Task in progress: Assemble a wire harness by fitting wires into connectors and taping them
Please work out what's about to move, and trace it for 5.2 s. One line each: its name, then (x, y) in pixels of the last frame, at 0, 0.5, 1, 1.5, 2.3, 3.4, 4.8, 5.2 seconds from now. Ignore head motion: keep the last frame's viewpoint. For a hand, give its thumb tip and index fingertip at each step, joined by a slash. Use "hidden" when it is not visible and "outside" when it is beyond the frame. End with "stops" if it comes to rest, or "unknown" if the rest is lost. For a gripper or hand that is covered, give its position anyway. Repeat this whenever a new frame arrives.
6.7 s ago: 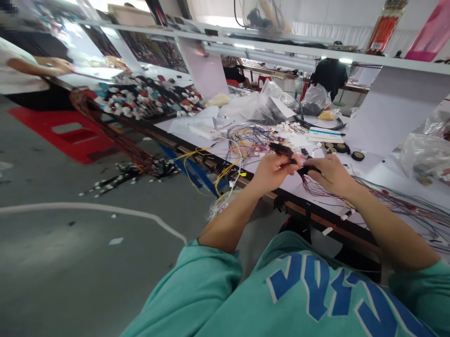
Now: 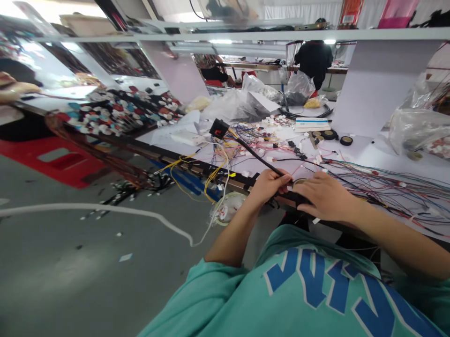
wire harness with black connector: (273, 168) (277, 171) (282, 168) (283, 162) (287, 162) (290, 160) (297, 164) (300, 162)
black tape roll: (295, 190) (296, 184) (303, 190) (296, 193) (299, 187) (308, 186) (312, 187) (314, 186)
left hand: (293, 177)/(292, 183) (296, 174)/(295, 179) (297, 171)/(294, 178) (296, 167)/(294, 175) (305, 170)/(303, 177) (306, 164)/(304, 169) (318, 172)/(315, 175) (319, 172)/(315, 177)
right hand: (297, 200)/(295, 195) (298, 179)/(294, 180) (302, 202)/(298, 201) (300, 182)/(296, 186) (302, 198)/(292, 200) (315, 186)/(304, 176) (315, 178)/(316, 177) (316, 197)/(310, 199)

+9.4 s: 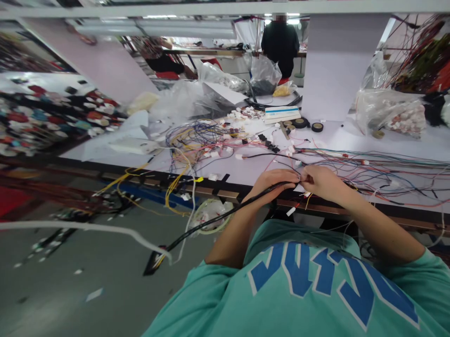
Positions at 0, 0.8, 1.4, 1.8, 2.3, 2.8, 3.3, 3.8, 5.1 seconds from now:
wire harness with black connector: (281, 183) (283, 182) (282, 172) (280, 169) (282, 172) (281, 155) (286, 151) (288, 151) (284, 148)
black tape roll: hidden hidden (300, 190) (298, 183) (307, 174) (298, 173) (297, 167) (292, 164) (306, 157)
left hand: (297, 187)/(301, 183) (300, 180)/(302, 180) (303, 175)/(299, 177) (301, 172)/(298, 173) (299, 175)/(302, 177) (296, 158)/(296, 158) (303, 158)/(300, 158) (298, 154)/(294, 154) (302, 155)/(301, 156)
right hand: (304, 183)/(302, 185) (308, 186)/(307, 187) (308, 184)/(308, 190) (306, 192)/(297, 189) (307, 175)/(304, 172) (302, 171)/(300, 170) (307, 167)/(302, 165) (316, 183)/(309, 180) (306, 157)/(300, 157)

